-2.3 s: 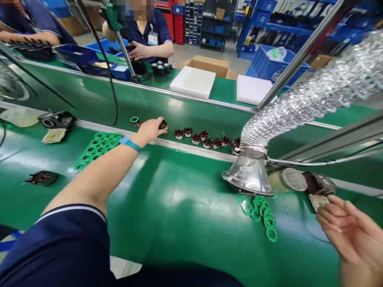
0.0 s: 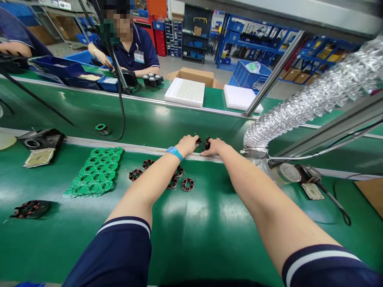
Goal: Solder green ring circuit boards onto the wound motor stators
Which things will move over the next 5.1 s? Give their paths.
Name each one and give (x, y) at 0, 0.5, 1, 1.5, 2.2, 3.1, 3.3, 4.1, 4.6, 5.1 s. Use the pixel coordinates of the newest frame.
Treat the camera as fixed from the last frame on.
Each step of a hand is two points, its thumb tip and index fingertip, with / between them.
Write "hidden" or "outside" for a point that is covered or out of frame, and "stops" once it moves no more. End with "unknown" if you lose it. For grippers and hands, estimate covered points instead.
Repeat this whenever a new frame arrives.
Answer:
wound motor stator: hidden (176, 139) (159, 202) (164, 241) (230, 222) (226, 228) (226, 228) (235, 233) (246, 234) (246, 231)
pair of wound stators: (208, 144) (203, 143) (196, 156) (202, 173) stops
green ring circuit board: hidden hidden hidden hidden (261, 231) (263, 232) (254, 226) stops
soldering iron: (326, 192) (326, 192) (326, 192) (326, 192) (326, 192) (335, 193) (345, 208) (293, 252) (293, 253) (292, 256)
left hand: (195, 147)/(198, 140) (174, 146)/(175, 141) (158, 215)/(153, 196) (174, 240)/(165, 225) (235, 232)/(231, 215) (274, 277)/(272, 244) (266, 267)/(258, 232) (241, 242)/(235, 223) (248, 242)/(250, 226) (251, 241)/(252, 224)
right hand: (202, 155)/(209, 142) (202, 147)/(205, 144) (197, 162)/(200, 158) (228, 244)/(218, 229) (258, 239)/(257, 225) (345, 192)/(334, 195) (360, 214)/(362, 216) (291, 253)/(285, 235) (292, 252)/(286, 240) (289, 251)/(282, 242)

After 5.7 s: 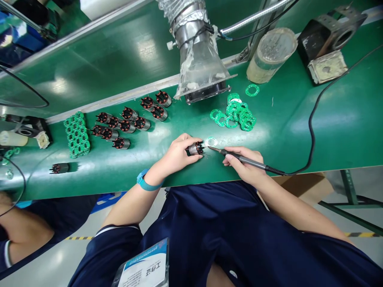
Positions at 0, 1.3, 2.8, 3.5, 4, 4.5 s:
wound motor stator: (195, 149) (197, 148) (194, 154) (196, 156) (201, 154) (201, 154)
green ring circuit board: (211, 142) (211, 142) (204, 153) stops
soldering iron: (242, 159) (248, 158) (199, 162) (196, 159) (201, 155) (210, 158)
left hand: (201, 156)/(204, 142) (203, 155)/(204, 141) (205, 160)/(197, 147) (205, 161)/(201, 149) (205, 158)/(206, 151) (190, 153)/(190, 153)
right hand: (227, 157)/(224, 150) (233, 154)/(230, 147) (199, 163)/(195, 150) (198, 161)/(198, 152) (199, 161)/(197, 146) (202, 163)/(204, 144)

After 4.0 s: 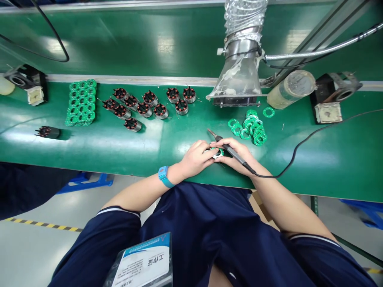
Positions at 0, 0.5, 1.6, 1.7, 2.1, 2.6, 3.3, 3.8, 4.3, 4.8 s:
soldering iron: (232, 152) (234, 157) (255, 164) (255, 168) (250, 169) (255, 168) (237, 159) (233, 157) (233, 159) (232, 161)
left hand: (216, 159)/(218, 154) (205, 151)/(204, 152) (211, 145)/(211, 149) (209, 145)/(210, 149) (210, 145)/(211, 149) (209, 145)/(212, 149) (217, 147)/(210, 150) (217, 149)/(209, 150) (209, 152)/(216, 151) (211, 158)/(213, 159)
right hand: (214, 160)/(215, 146) (214, 163)/(223, 146) (239, 160)/(243, 144) (240, 163)/(240, 152) (236, 165)/(232, 156) (242, 163)/(241, 152) (224, 159)/(223, 142) (219, 158)/(218, 144) (219, 158)/(219, 145) (217, 159)/(222, 145)

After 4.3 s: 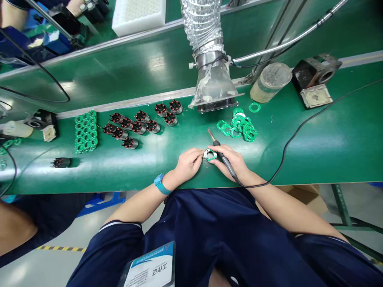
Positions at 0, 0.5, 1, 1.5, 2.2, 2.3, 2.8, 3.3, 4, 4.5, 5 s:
soldering iron: (224, 159) (224, 162) (220, 170) (243, 170) (241, 172) (241, 166) (224, 158) (223, 157) (228, 153) (217, 161) (230, 162)
left hand: (201, 157)/(208, 154) (203, 162)/(206, 163) (206, 157)/(204, 159) (206, 156)/(202, 157) (206, 156)/(202, 157) (206, 156)/(202, 157) (205, 156)/(203, 161) (203, 156)/(204, 159) (203, 165)/(209, 163) (208, 153)/(203, 156) (207, 155)/(203, 157)
right hand: (211, 161)/(209, 148) (210, 162)/(212, 149) (211, 169)/(205, 158) (228, 167)/(223, 156) (227, 167)/(220, 158) (227, 163)/(222, 150) (211, 160)/(205, 149) (209, 159)/(207, 146) (215, 153)/(216, 139) (217, 160)/(203, 151) (218, 163)/(222, 139)

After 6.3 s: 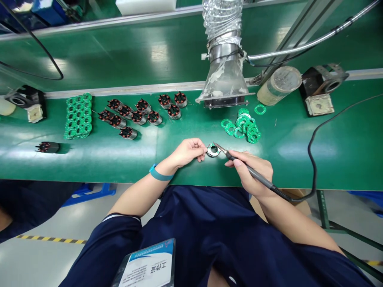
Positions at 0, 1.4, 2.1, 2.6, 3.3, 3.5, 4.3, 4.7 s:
wound motor stator: (213, 151) (216, 150) (152, 61) (142, 67) stops
wound motor stator: (181, 100) (181, 100) (181, 100) (181, 100) (200, 149) (200, 151) (204, 147) (210, 147)
green ring circuit board: (213, 149) (216, 148) (152, 57) (139, 62) stops
green ring circuit board: hidden hidden (265, 130) (240, 144) (229, 148) (229, 148) (238, 143) (238, 143)
soldering iron: (248, 169) (225, 154) (267, 139) (249, 153) (234, 149) (234, 148) (247, 158) (257, 168)
left hand: (210, 151)/(205, 151) (208, 164)/(208, 150) (159, 70)/(146, 64) (171, 84)/(165, 86) (201, 156)/(202, 154) (203, 160)/(202, 143) (209, 154)/(214, 142) (214, 154)/(222, 142)
right hand: (235, 163)/(229, 153) (211, 156)/(213, 141) (251, 142)/(259, 131) (235, 153)/(240, 144) (224, 153)/(225, 144) (225, 153)/(224, 143) (235, 155)/(241, 137) (244, 162)/(240, 155)

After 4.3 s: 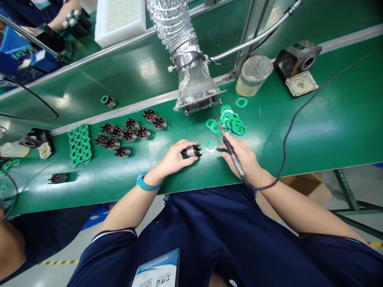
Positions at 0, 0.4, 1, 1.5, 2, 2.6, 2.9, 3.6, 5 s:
wound motor stator: (191, 151) (198, 150) (198, 151) (198, 150) (198, 151) (198, 151) (202, 156) stops
green ring circuit board: (211, 147) (211, 147) (211, 147) (211, 147) (211, 147) (211, 147) (203, 147) (197, 158) (188, 157)
soldering iron: (232, 155) (244, 163) (241, 163) (240, 163) (247, 161) (236, 156) (232, 148) (231, 160) (210, 157)
left hand: (197, 158)/(200, 146) (202, 157)/(207, 144) (202, 158)/(206, 144) (202, 158)/(206, 144) (202, 157)/(207, 144) (204, 158)/(202, 145) (208, 163)/(204, 149) (209, 159)/(202, 147) (206, 159)/(200, 149)
right hand: (221, 154)/(221, 136) (230, 159)/(225, 153) (227, 161)/(221, 154) (226, 161)/(220, 155) (233, 157)/(229, 148) (224, 154)/(221, 148) (213, 145)/(218, 140) (217, 157)/(222, 153) (201, 158)/(198, 155)

